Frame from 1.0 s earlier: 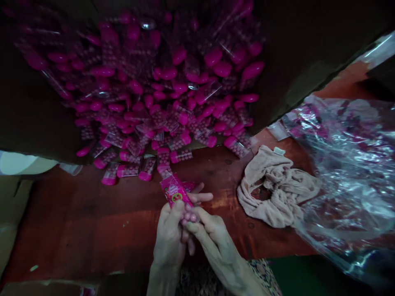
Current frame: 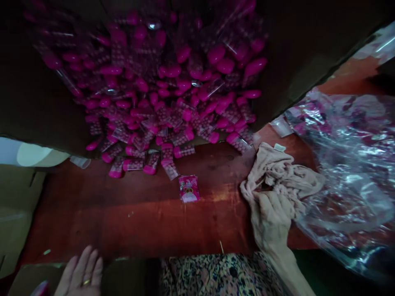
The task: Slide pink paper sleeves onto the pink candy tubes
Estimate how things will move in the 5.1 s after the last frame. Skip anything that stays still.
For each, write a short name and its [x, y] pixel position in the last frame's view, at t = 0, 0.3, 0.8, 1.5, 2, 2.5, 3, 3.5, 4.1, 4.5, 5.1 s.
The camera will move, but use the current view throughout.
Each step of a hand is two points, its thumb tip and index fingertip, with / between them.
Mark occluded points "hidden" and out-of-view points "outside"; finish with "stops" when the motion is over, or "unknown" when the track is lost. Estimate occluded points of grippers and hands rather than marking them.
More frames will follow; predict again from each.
pink printed paper sleeve: [189, 188] [189, 188] [185, 189] [162, 192] [156, 185] [167, 179] [171, 177] [178, 177] [194, 175] [204, 181] [197, 179]
clear candy tube with pink cap: [184, 151] [184, 151] [184, 151] [184, 151] [186, 157] [191, 186] [196, 188] [200, 192] [236, 200] [241, 210] [229, 209]
left hand: [60, 273]/[81, 254] [157, 207]/[158, 204] [178, 194]/[181, 195] [159, 184]/[160, 187] [149, 176]/[147, 173] [159, 170]/[163, 170] [163, 169]/[172, 169] [178, 170]/[181, 174] [191, 169]/[191, 168] [200, 175]/[207, 175] [215, 186]/[208, 182]
right hand: [253, 193]/[252, 196] [217, 189]/[225, 175] [191, 196]/[182, 194] [174, 190]/[170, 195] [189, 162]/[187, 159] [187, 191]/[193, 184] [193, 189]/[197, 184] [199, 193]/[200, 186] [228, 202]/[238, 190] [236, 213]/[245, 203] [223, 212]/[229, 201]

